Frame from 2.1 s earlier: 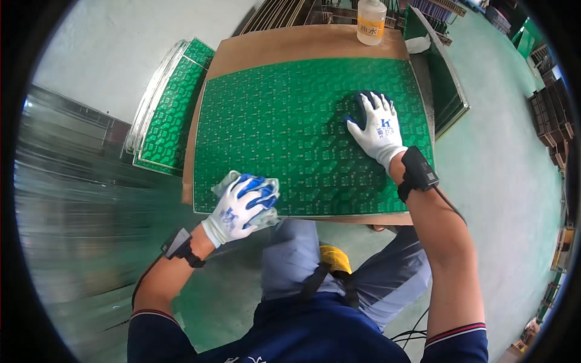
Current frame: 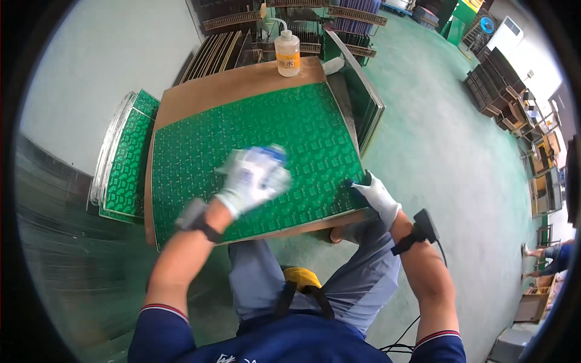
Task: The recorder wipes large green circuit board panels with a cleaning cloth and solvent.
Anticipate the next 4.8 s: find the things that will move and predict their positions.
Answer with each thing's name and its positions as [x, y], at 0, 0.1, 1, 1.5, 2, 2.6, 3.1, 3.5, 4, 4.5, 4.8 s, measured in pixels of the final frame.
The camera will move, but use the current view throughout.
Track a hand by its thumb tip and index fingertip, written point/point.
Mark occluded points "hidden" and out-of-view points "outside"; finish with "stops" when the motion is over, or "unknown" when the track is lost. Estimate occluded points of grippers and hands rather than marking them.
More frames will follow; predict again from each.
pale grey-green cleaning cloth: [254, 169] [290, 187] [236, 159] [228, 178] [221, 127] [297, 124] [297, 103] [285, 147] [295, 117] [288, 144] [303, 116]
left hand: [263, 182]/[266, 158] [305, 205]/[314, 183] [253, 165]/[255, 143] [243, 185]/[244, 164] [233, 128]/[231, 112] [316, 138]/[317, 122] [319, 110]/[314, 104] [304, 154]/[307, 135] [315, 116]/[309, 109] [308, 142]/[304, 128] [319, 114]/[311, 107]
right hand: [350, 179]/[358, 167] [346, 182]/[350, 175] [355, 194]/[362, 184] [351, 197]/[358, 185] [325, 179]/[329, 149] [324, 184]/[329, 154] [320, 183]/[325, 152] [323, 180]/[328, 151] stops

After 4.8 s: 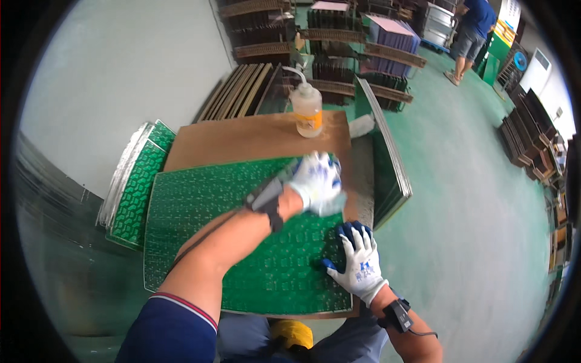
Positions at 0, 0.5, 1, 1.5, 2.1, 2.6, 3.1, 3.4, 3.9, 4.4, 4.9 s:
pale grey-green cleaning cloth: [318, 185] [308, 206] [325, 185] [282, 176] [207, 210] [306, 219] [263, 226] [322, 218] [214, 224] [309, 222] [305, 218]
left hand: [335, 186]/[328, 176] [331, 205]/[325, 194] [348, 181]/[339, 173] [300, 169]/[292, 164] [220, 197]/[214, 191] [333, 216]/[327, 205] [286, 220]/[280, 212] [340, 219]/[340, 205] [225, 214]/[219, 203] [326, 221]/[325, 196] [209, 227]/[208, 206]
right hand: [326, 266]/[341, 233] [331, 264]/[344, 230] [337, 263]/[347, 230] [336, 261]/[347, 229] [346, 258]/[376, 229] [347, 256]/[377, 228] [345, 258]/[371, 233] [324, 259]/[360, 234] [344, 258]/[374, 233] [333, 261]/[365, 238] [306, 336]/[314, 324]

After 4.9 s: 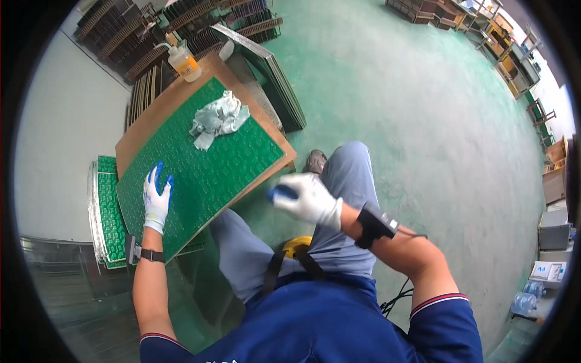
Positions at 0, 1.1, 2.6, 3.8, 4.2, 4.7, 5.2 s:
green drink cup with straw: hidden hidden hidden hidden hidden [285, 220] [229, 247]
left hand: [167, 182]/[157, 164] [185, 183]/[169, 167] [184, 186]/[169, 166] [170, 194]/[162, 166] [177, 188]/[166, 167] [181, 165]/[168, 153] [185, 162]/[172, 151]

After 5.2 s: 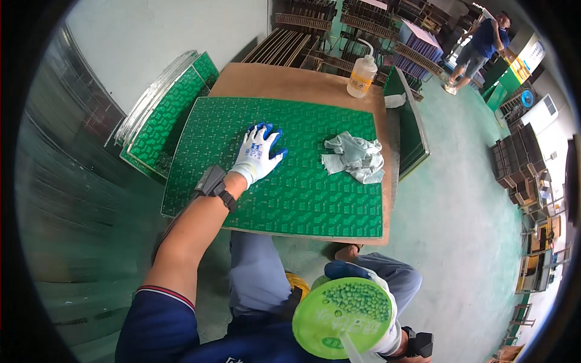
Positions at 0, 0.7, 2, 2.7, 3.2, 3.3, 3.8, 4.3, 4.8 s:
green drink cup with straw: [342, 313] [337, 332] [370, 323] [362, 317] [366, 316] [366, 314] [363, 318] [358, 323] [339, 322]
right hand: [330, 328]/[336, 284] [327, 346]/[338, 289] [367, 328]/[381, 297] [348, 329]/[366, 286] [356, 327]/[369, 284] [354, 324]/[369, 281] [354, 331]/[366, 292] [349, 331]/[363, 301] [326, 331]/[354, 294]

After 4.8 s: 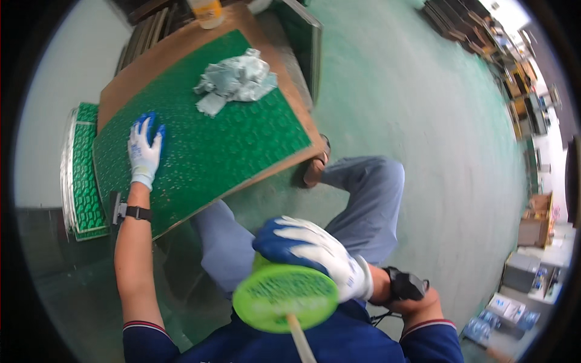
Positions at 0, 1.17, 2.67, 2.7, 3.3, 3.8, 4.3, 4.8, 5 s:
pale grey-green cleaning cloth: [235, 81] [235, 81] [228, 87] [223, 92] [229, 97] [256, 83] [207, 57] [182, 149] [240, 117]
left hand: [159, 130]/[151, 114] [153, 161]/[144, 134] [253, 95]/[252, 78] [246, 99]/[247, 86] [253, 101]/[256, 79] [280, 85]/[279, 68] [235, 62]/[232, 49] [204, 158]/[208, 138] [266, 130]/[266, 99]
right hand: [286, 300]/[274, 251] [245, 214]/[244, 206] [303, 141]/[293, 116] [306, 117]/[300, 92] [294, 99]/[308, 77] [298, 108]/[309, 78] [291, 101]/[303, 73] [295, 98]/[307, 72] [297, 99]/[307, 74]

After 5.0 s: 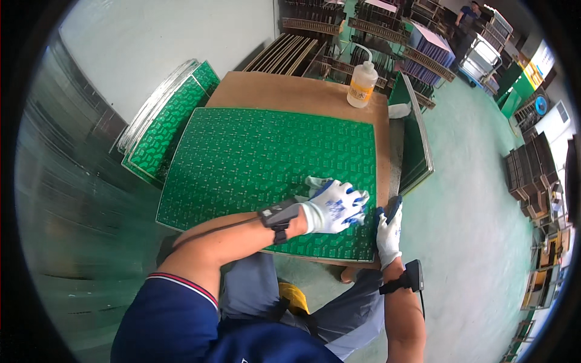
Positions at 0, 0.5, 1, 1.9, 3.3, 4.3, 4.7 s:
pale grey-green cleaning cloth: [334, 200] [337, 196] [249, 185] [321, 207] [318, 213] [293, 214] [317, 230]
left hand: [347, 224]/[363, 202] [348, 216]/[354, 201] [257, 195]/[264, 192] [339, 232]/[356, 210] [348, 237]/[364, 223] [316, 238]/[333, 225] [340, 258]/[357, 246]
right hand: [380, 211]/[399, 196] [386, 209]/[401, 195] [388, 208]/[402, 195] [376, 219]/[396, 204] [363, 233]/[384, 208] [375, 203]/[385, 207] [369, 203]/[381, 205]

